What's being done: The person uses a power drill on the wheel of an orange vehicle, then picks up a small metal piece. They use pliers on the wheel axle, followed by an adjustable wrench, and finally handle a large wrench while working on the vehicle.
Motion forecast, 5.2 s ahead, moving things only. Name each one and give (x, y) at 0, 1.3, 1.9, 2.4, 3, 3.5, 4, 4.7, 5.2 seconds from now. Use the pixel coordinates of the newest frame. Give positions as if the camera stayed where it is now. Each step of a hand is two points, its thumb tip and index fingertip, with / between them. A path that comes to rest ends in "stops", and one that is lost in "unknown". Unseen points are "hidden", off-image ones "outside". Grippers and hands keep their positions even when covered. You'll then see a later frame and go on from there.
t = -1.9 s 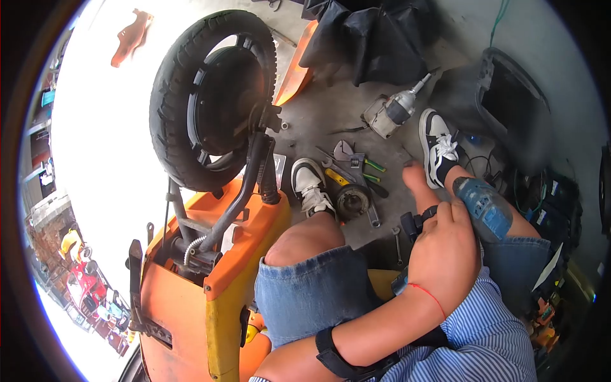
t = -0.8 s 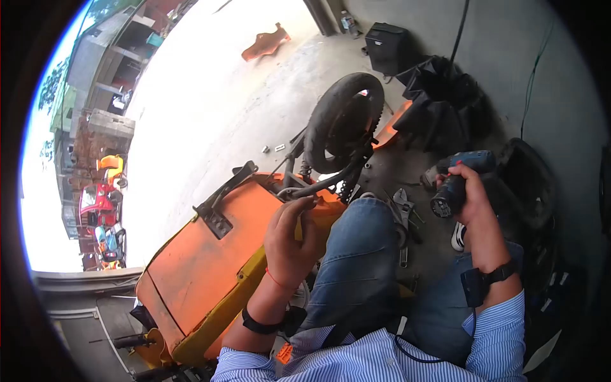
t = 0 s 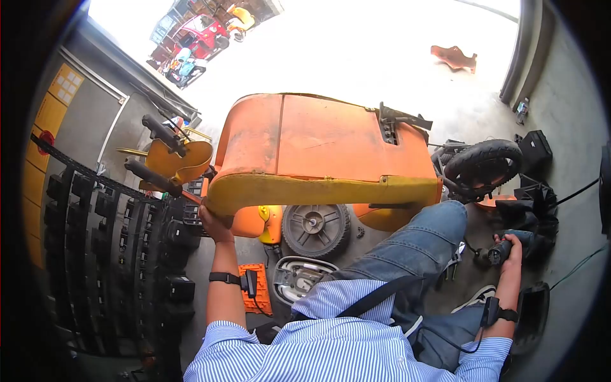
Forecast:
blue cordless drill: (504, 248) (537, 270) (538, 272) (498, 251) (488, 258) (486, 265) (530, 273) (448, 263) (450, 231)
orange electric scooter: (339, 162) (342, 155) (341, 160) (344, 165) (325, 160) (331, 154) (347, 159) (341, 162) (357, 158)
left hand: (201, 206)/(210, 197) (207, 201)/(203, 197) (203, 200)/(211, 196) (209, 213)/(211, 200) (206, 217)/(205, 200) (210, 216)/(208, 202) (212, 215)/(211, 202) (210, 212)/(207, 202) (206, 214)/(208, 206)
right hand: (507, 236)/(504, 237) (520, 260)/(516, 257) (526, 261)/(522, 260) (502, 245)/(499, 245) (493, 245)/(491, 245) (490, 250)/(488, 251) (514, 253)/(512, 250) (434, 272)/(447, 274) (459, 191)/(464, 179)

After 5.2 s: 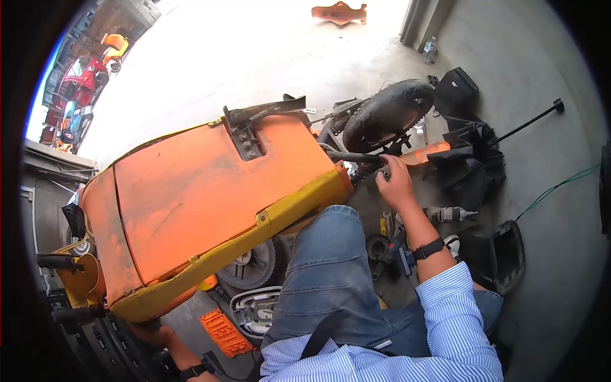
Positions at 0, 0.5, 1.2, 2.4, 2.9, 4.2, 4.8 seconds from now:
orange electric scooter: (234, 196) (212, 205) (190, 208) (215, 147) (229, 174) (305, 185) (299, 180)
left hand: (133, 320)/(129, 309) (136, 321)/(125, 309) (129, 312)/(120, 300) (99, 207)/(99, 195) (123, 230)/(104, 214) (215, 178)/(215, 158) (216, 175)/(207, 155)
right hand: (381, 176)/(383, 159) (359, 165)/(357, 155) (351, 168)/(358, 161) (398, 272)/(402, 257) (422, 267)/(425, 257) (373, 194)/(370, 197) (362, 184)/(351, 192)

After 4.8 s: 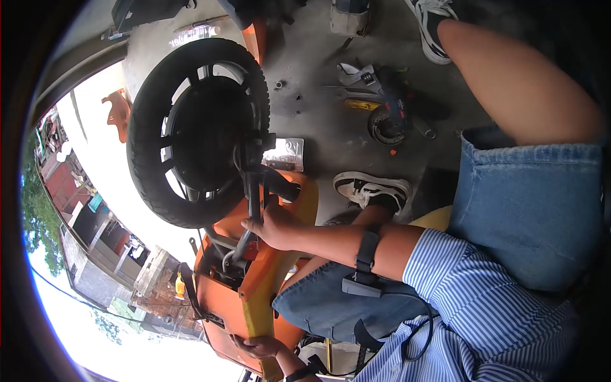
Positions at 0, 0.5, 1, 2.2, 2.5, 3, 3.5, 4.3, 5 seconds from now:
orange electric scooter: (243, 291) (242, 289) (243, 281) (241, 297) (238, 296) (239, 303) stops
small flat metal piece: hidden hidden hidden hidden (267, 172) (393, 265) (353, 252) (375, 174) hidden
left hand: (242, 343)/(233, 337) (242, 339)/(233, 334) (238, 329)/(229, 323) (246, 346)/(240, 338) (245, 345)/(240, 339) (243, 343)/(238, 338) (242, 343)/(239, 339) outside (247, 254)/(229, 232)
right hand: (245, 224)/(263, 212) (249, 228)/(259, 214) (249, 226)/(253, 219) (264, 189)/(264, 180) (292, 182)/(290, 171) (371, 281)/(417, 251) (371, 258)/(377, 233) (392, 192)/(401, 149) (408, 118)/(408, 98)

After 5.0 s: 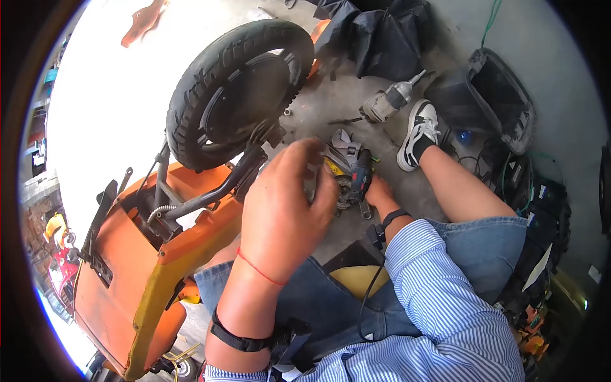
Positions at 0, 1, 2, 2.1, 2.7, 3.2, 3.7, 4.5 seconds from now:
blue cordless drill: (361, 175) (447, 226) (474, 207) (477, 205) (477, 210) (405, 267) (354, 249) (360, 242)
left hand: (325, 172)/(318, 149) (297, 171)/(286, 155) (353, 187)/(347, 86) (358, 189)/(356, 87) (369, 196)/(342, 83) (421, 257)/(407, 161) (386, 207)/(367, 205) (393, 205)/(375, 198)
right hand: (366, 191)/(373, 178) (429, 265)/(412, 242) (500, 252)/(454, 254) (501, 251)/(456, 251) (495, 266)/(459, 264) (443, 266)/(369, 271) (343, 268)/(325, 213) (352, 257)/(335, 216)

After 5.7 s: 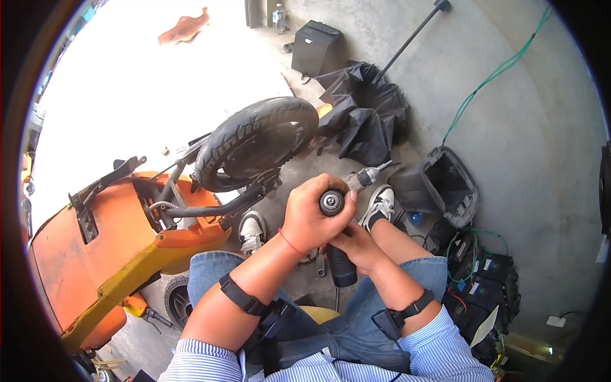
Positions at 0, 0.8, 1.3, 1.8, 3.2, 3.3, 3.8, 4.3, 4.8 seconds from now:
blue cordless drill: (336, 234) (333, 235) (335, 233) (336, 234) (353, 234) (352, 239) (340, 239) (359, 227) (359, 227)
right hand: (327, 235)/(320, 231) (347, 214)/(325, 224) (339, 223)/(322, 227) (330, 229)/(323, 230) (339, 237)/(339, 237) (339, 240)/(339, 240) (333, 251)/(343, 252) (324, 240)/(335, 237) (317, 249)/(334, 243)

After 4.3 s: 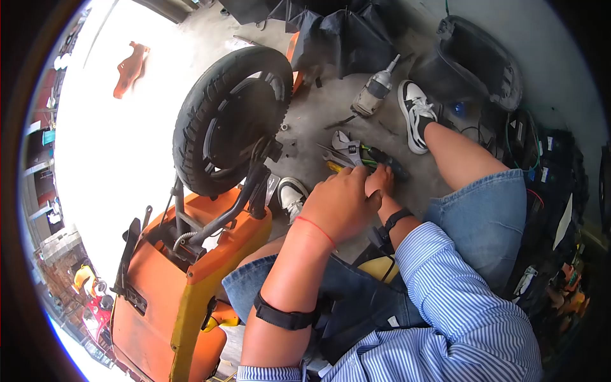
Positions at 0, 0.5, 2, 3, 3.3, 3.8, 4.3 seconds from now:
green and yellow pliers: (365, 156) (365, 156) (369, 147) (367, 148) (339, 135) (317, 161) (298, 180)
left hand: (376, 195)/(362, 175) (385, 194)/(370, 176) (360, 181)/(348, 164) (352, 179)/(335, 169) (334, 156)/(311, 170) (341, 169)/(334, 169) (316, 183)/(320, 181)
right hand: (367, 176)/(379, 167) (364, 189)/(381, 173) (369, 156)/(371, 151) (360, 159)/(368, 159) (357, 150)/(377, 158) (334, 181)/(340, 184) (316, 196)/(326, 196)

